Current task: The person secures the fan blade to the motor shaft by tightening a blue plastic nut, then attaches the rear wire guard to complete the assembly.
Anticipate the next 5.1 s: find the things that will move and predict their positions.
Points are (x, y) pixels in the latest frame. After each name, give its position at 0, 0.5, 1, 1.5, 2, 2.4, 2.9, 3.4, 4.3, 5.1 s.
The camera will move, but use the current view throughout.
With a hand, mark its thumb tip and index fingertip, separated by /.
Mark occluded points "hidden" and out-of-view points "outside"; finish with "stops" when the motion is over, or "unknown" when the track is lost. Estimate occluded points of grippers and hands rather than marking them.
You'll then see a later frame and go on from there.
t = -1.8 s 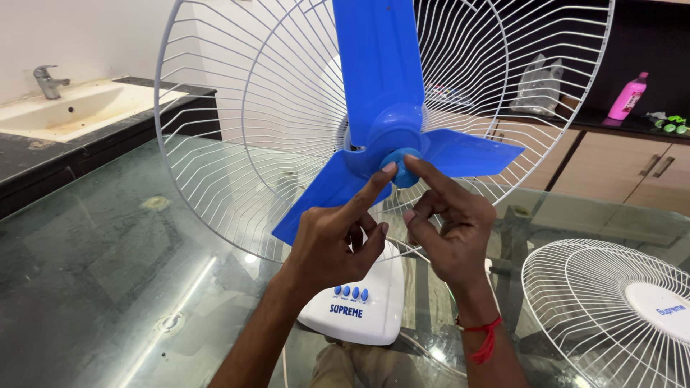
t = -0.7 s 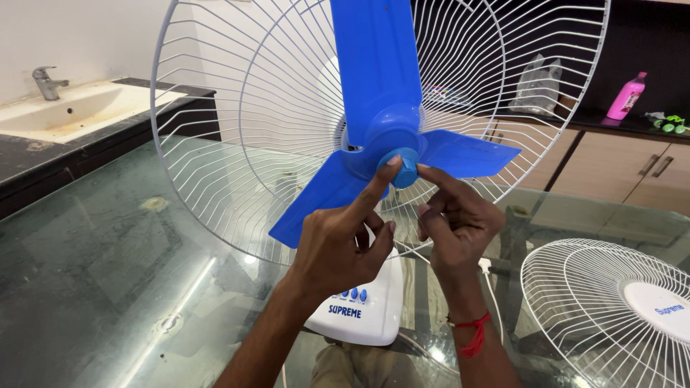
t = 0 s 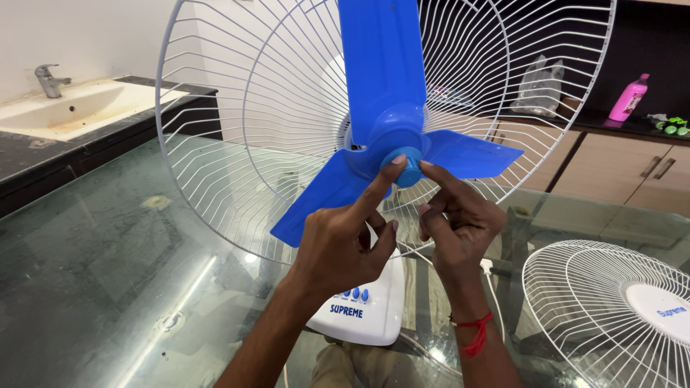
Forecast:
left hand: (393, 229)/(393, 159) (390, 222)/(384, 161) (388, 219)/(387, 164) (395, 232)/(397, 158) (386, 217)/(381, 176) (395, 231)/(400, 163) (392, 221)/(384, 162) (392, 223)/(386, 172) (385, 215)/(375, 170) (398, 224)/(373, 158)
right hand: (425, 205)/(427, 167) (437, 205)/(438, 163) (424, 207)/(424, 164) (433, 204)/(427, 173) (423, 208)/(431, 159) (430, 206)/(427, 169) (439, 203)/(441, 161) (423, 206)/(423, 161) (434, 204)/(441, 160) (438, 199)/(437, 166)

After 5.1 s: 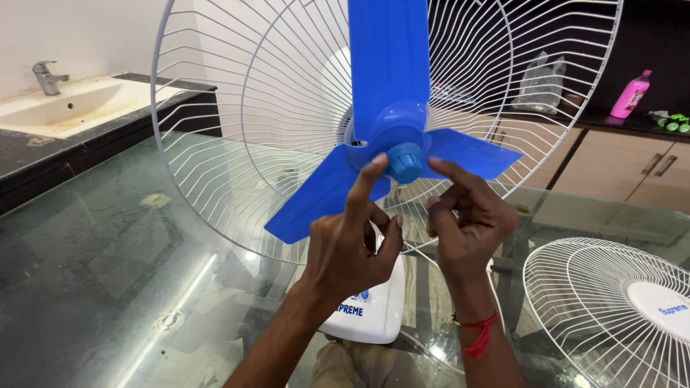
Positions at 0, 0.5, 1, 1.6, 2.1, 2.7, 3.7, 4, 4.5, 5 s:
blue plastic nut: (404, 163) (406, 163) (403, 163) (404, 162) (407, 163) (408, 162) (411, 160) (411, 161) (418, 158) (417, 159)
left hand: (398, 221)/(373, 154) (404, 229)/(383, 164) (401, 229)/(391, 158) (402, 232)/(397, 157) (413, 230)/(382, 166) (404, 226)/(384, 170) (412, 230)/(384, 163) (404, 231)/(399, 159) (431, 272)/(408, 193) (391, 217)/(393, 169)
right hand: (439, 195)/(437, 162) (425, 201)/(425, 156) (429, 202)/(427, 168) (432, 200)/(427, 171) (430, 202)/(438, 158) (423, 209)/(425, 157) (438, 199)/(438, 164) (433, 209)/(435, 163) (430, 203)/(412, 163) (466, 175)/(455, 162)

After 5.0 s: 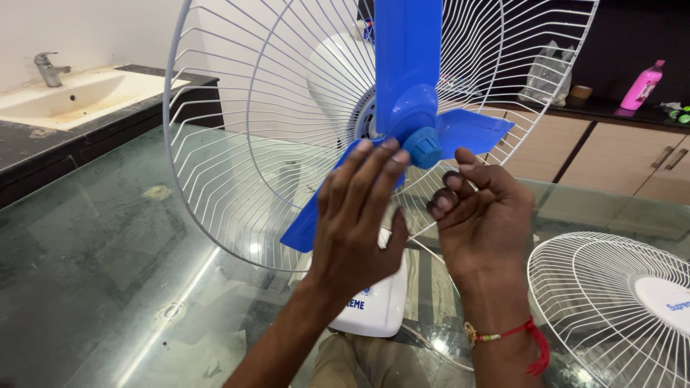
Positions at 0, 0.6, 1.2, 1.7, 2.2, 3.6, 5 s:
left hand: (394, 208)/(396, 158) (380, 192)/(370, 136) (381, 193)/(370, 138) (377, 191)/(356, 131) stops
right hand: (473, 165)/(461, 152) (428, 161)/(447, 145) (422, 177)/(429, 144) (450, 160)/(461, 144) (411, 176)/(428, 150) (410, 175)/(452, 134) (411, 177)/(433, 142)

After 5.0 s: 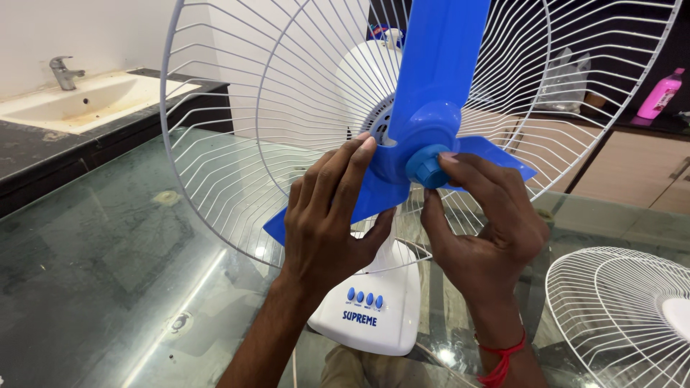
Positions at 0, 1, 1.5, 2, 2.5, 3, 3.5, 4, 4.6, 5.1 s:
right hand: (425, 189)/(449, 155) (428, 192)/(449, 164) (430, 192)/(468, 154) (433, 189)/(458, 156) (421, 186)/(456, 158) (422, 189)/(426, 170) (422, 184)/(450, 168) (423, 195)/(438, 177) (421, 181)/(448, 164) (410, 195)/(431, 173)

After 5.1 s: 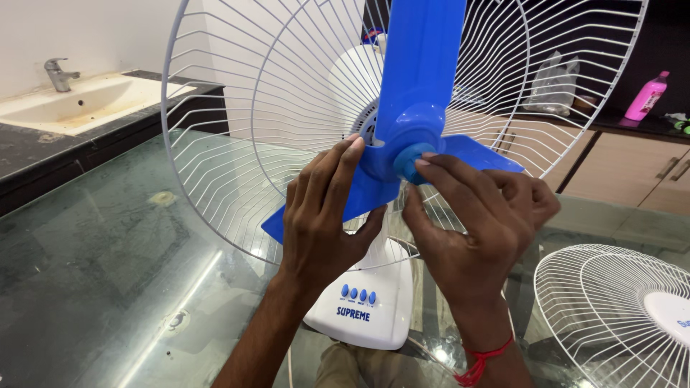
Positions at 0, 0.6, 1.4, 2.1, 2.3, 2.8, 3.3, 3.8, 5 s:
left hand: (380, 204)/(354, 143) (381, 204)/(355, 144) (378, 206)/(354, 146) (385, 205)/(356, 152) (385, 209)/(367, 155) (352, 201)/(359, 133) (388, 210)/(359, 154) (347, 200)/(362, 140) (361, 224)/(346, 150)
right hand: (403, 189)/(422, 169) (411, 184)/(437, 169) (412, 181)/(444, 161) (403, 196)/(426, 167) (405, 185)/(435, 163) (405, 191)/(429, 160) (414, 178)/(442, 166) (404, 184)/(433, 173) (404, 182)/(434, 166)

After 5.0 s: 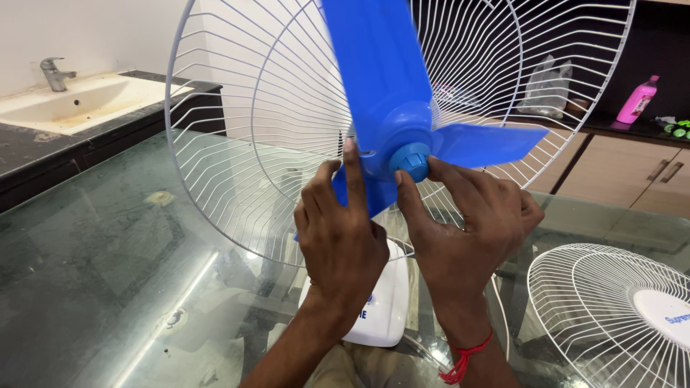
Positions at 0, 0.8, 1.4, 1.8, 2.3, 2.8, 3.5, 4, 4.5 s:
left hand: (358, 221)/(343, 147) (327, 210)/(335, 134) (434, 249)/(388, 172) (426, 236)/(380, 170) (401, 212)/(358, 159) (363, 202)/(365, 121) (409, 217)/(396, 186) (405, 207)/(393, 186) (367, 189)/(362, 177)
right hand: (400, 178)/(430, 163) (404, 182)/(435, 157) (419, 170)/(430, 160) (403, 175)/(423, 161) (399, 184)/(423, 157) (405, 184)/(421, 161) (432, 172)/(437, 163) (408, 175)/(429, 159) (404, 178)/(427, 159)

